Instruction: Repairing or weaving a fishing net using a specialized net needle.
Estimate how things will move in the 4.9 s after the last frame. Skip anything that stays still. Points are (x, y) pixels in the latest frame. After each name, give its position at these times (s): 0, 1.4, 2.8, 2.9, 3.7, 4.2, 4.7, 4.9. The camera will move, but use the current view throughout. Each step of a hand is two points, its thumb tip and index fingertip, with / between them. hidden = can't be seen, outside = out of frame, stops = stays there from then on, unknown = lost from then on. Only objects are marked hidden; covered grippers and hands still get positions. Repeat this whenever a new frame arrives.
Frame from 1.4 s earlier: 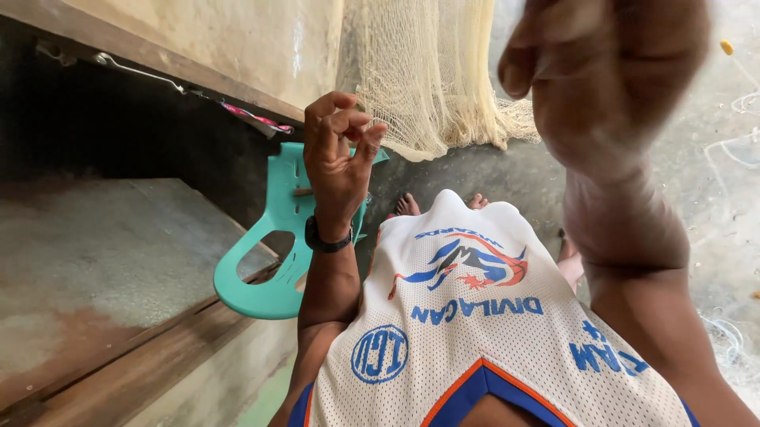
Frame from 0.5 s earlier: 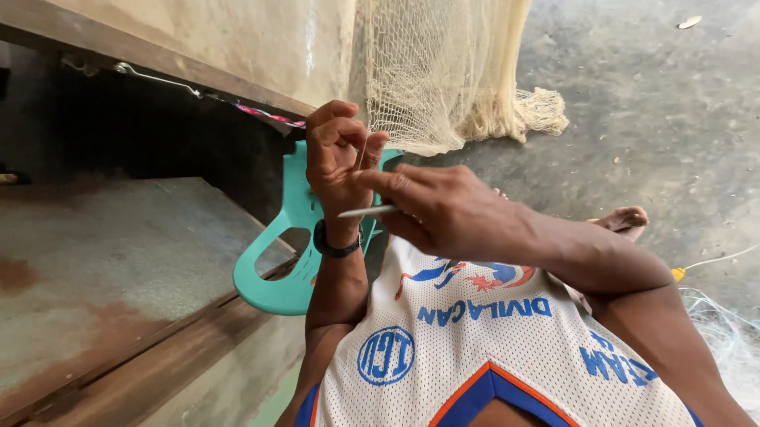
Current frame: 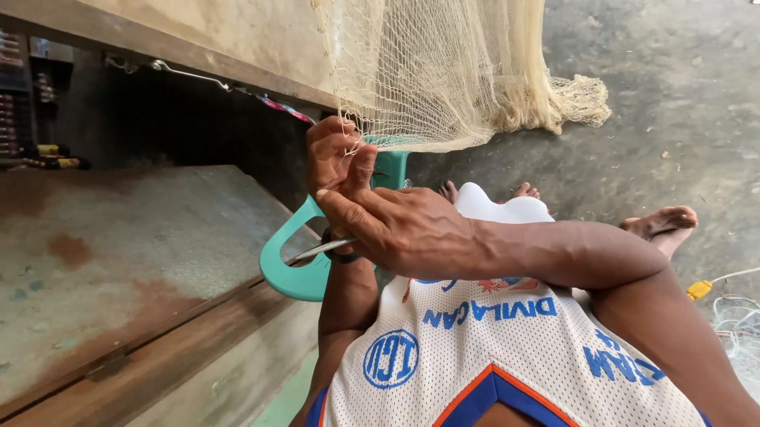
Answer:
gray net needle: (344, 243) (412, 227) (426, 223) (423, 216) (407, 124) (381, 151) (398, 153) (420, 150)
cream fishing net: (439, 74) (465, 78) (455, 72) (448, 76) (402, 83) (397, 90) (415, 94) (427, 92)
left hand: (368, 145)/(354, 141) (344, 150)/(347, 129) (312, 139)/(315, 138) (304, 141)/(306, 139) (300, 151)/(302, 148) (270, 168)/(278, 163) (279, 173)/(281, 166) (295, 163)/(296, 158)
right hand: (346, 234)/(316, 190) (382, 224)/(367, 209) (404, 217)/(388, 205) (401, 209)/(386, 198) (369, 147)/(364, 155) (342, 174)/(336, 151) (357, 158)/(361, 158) (380, 153)/(385, 152)

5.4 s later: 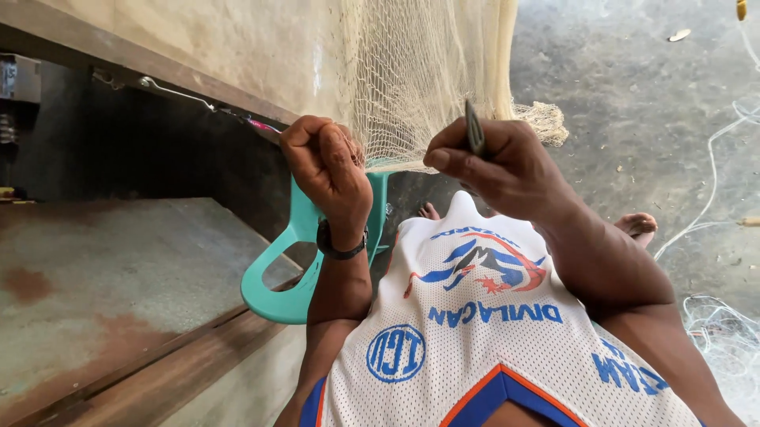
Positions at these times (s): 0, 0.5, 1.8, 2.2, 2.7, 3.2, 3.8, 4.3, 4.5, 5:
gray net needle: (475, 140) (428, 78) (339, 259) (358, 193) (330, 252) (361, 237) (406, 140) (469, 155) (474, 150) (469, 121)
cream fishing net: (427, 77) (419, 71) (418, 75) (424, 71) (420, 79) (408, 75) (425, 56) (450, 52) (448, 62) (430, 65)
left hand: (331, 132)/(330, 126) (323, 135)/(320, 140) (335, 162)/(316, 151) (342, 164)/(341, 155) (320, 173)/(308, 165) (303, 164)/(292, 161) (350, 166)/(343, 164) (406, 155)/(408, 151) (409, 147)/(414, 143) (387, 137)/(380, 130)
right hand: (438, 159)/(427, 162) (378, 97)/(366, 106) (331, 263)/(289, 210) (340, 219)/(308, 197) (312, 260)/(283, 232) (353, 245)/(320, 213) (368, 124)/(358, 120) (439, 120)/(436, 123) (444, 118)/(444, 120) (435, 122)/(437, 115)

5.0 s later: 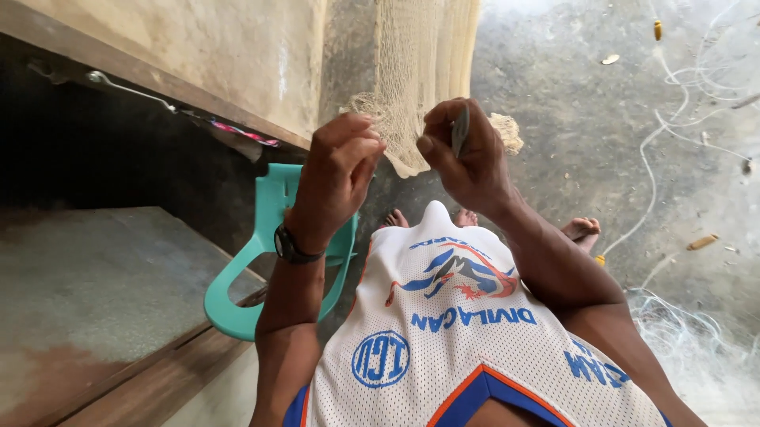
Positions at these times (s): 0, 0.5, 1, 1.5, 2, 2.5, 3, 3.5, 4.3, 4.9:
gray net needle: (460, 133) (650, 165) (357, 304) (347, 156) (351, 162) (372, 169) (398, 147) (526, 135) (596, 175) (457, 209)
cream fishing net: (424, 77) (422, 86) (422, 73) (415, 82) (416, 84) (427, 84) (449, 80) (449, 86) (420, 101) (443, 93)
left hand: (380, 146)/(375, 139) (334, 153)/(330, 148) (300, 146)/(294, 147) (325, 168)/(312, 170) (341, 181)/(329, 181) (350, 185)/(345, 187) (391, 184)/(395, 183) (393, 172)/(392, 168) (359, 165)/(344, 158) (394, 142)/(393, 133)
right hand: (427, 133)/(428, 125) (653, 179)/(633, 154) (386, 297)/(343, 301) (350, 168)/(345, 153) (356, 175)/(352, 162) (368, 176)/(364, 161) (393, 156)/(395, 135) (521, 141)/(517, 131) (684, 193)/(634, 185) (452, 213)/(439, 207)

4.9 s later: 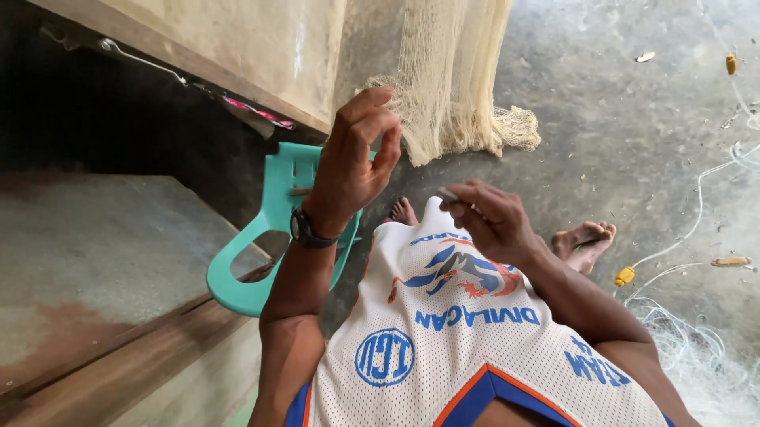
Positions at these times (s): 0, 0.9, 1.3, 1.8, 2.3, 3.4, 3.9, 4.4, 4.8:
gray net needle: (457, 200) (428, 134) (394, 159) (546, 184) (412, 204) (331, 264) (324, 265) (314, 267) (319, 248)
cream fishing net: (451, 77) (454, 71) (473, 70) (466, 70) (460, 74) (448, 97) (445, 90) (443, 92) (444, 85)
left hand: (397, 125)/(395, 116) (366, 140)/(374, 131) (396, 146)/(403, 138) (385, 119)/(393, 115) (374, 118)/(376, 108) (360, 172)/(352, 161) (355, 175)/(348, 167) (342, 182)/(342, 151) (351, 170)/(345, 140)
right hand: (452, 203)/(438, 196) (435, 138)/(427, 129) (415, 162)/(402, 139) (537, 192)/(530, 182) (407, 217)/(389, 191) (349, 269)/(322, 245) (344, 304)/(323, 292) (312, 276)/(292, 240) (317, 249)/(292, 218)

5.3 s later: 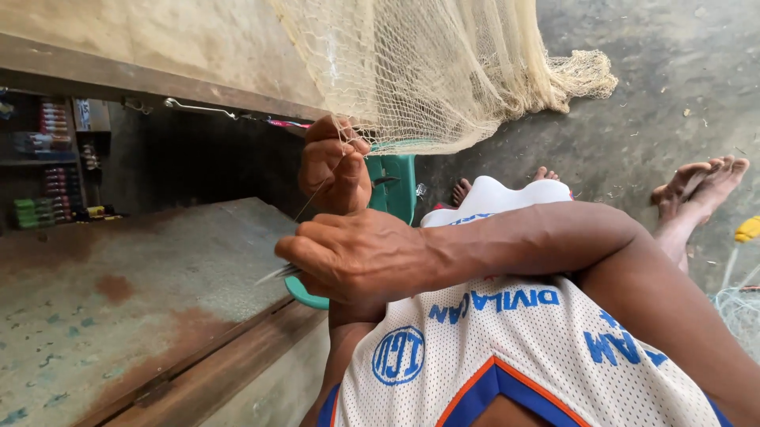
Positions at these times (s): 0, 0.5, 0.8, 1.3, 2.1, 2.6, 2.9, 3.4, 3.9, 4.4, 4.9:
gray net needle: (299, 268) (315, 257) (315, 256) (400, 122) (350, 135) (396, 123) (512, 30) (503, 66) (391, 123) (358, 128) (308, 164)
cream fishing net: (427, 71) (416, 65) (409, 63) (410, 49) (430, 38) (392, 60) (391, 75) (389, 80) (379, 68) (352, 63) (305, 98)
left hand: (350, 164)/(332, 139) (346, 158)/(337, 146) (333, 145)/(338, 141) (325, 135)/(331, 134) (377, 143)/(368, 139) (361, 139)/(354, 131) (347, 139)/(342, 131) (327, 151)/(323, 145) (355, 177)/(348, 176) (338, 189)/(336, 187) (304, 214)/(304, 214)
right hand: (295, 271)/(283, 252) (327, 265)/(285, 231) (341, 251)/(300, 229) (409, 127)/(406, 114) (352, 136)/(337, 121) (396, 116)/(389, 110) (563, 12)/outside (508, 50)/(499, 61) (372, 136)/(361, 140) (331, 146)/(362, 149) (282, 168)/(328, 169)

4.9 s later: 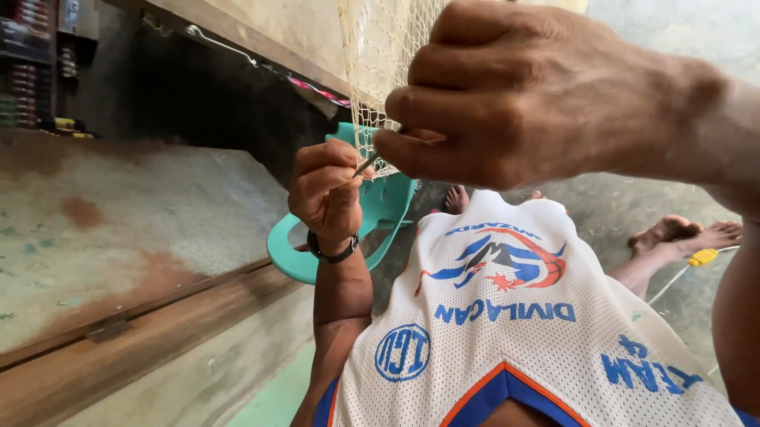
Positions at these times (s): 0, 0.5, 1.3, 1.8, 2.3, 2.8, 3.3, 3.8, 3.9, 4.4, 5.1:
gray net needle: (410, 121) (399, 124) (397, 215) (391, 165) (473, 135) (406, 207) (486, 131) (496, 167) (473, 174) (431, 201) (395, 200)
cream fishing net: (392, 53) (372, 64) (470, 72) (480, 68) (480, 55) (490, 68) (425, 62) (464, 66) (476, 54) (520, 47) (519, 43)
left hand: (352, 177)/(350, 177) (343, 187)/(344, 186) (361, 179)/(365, 172) (369, 176)/(375, 170) (368, 122)/(374, 122) (387, 119)/(387, 115) (449, 55)/(453, 39) (427, 76)/(438, 43) (405, 70)/(408, 40) (424, 33)/(425, 41) (389, 89)/(394, 86)
right hand: (383, 118)/(428, 133) (372, 141)/(428, 151) (384, 268)/(372, 256) (426, 277)/(425, 281) (464, 156)/(457, 133) (404, 203)/(391, 191) (472, 128)/(467, 124) (475, 168)/(465, 151) (460, 178)/(451, 160) (424, 191)/(419, 179) (398, 212)/(380, 159)

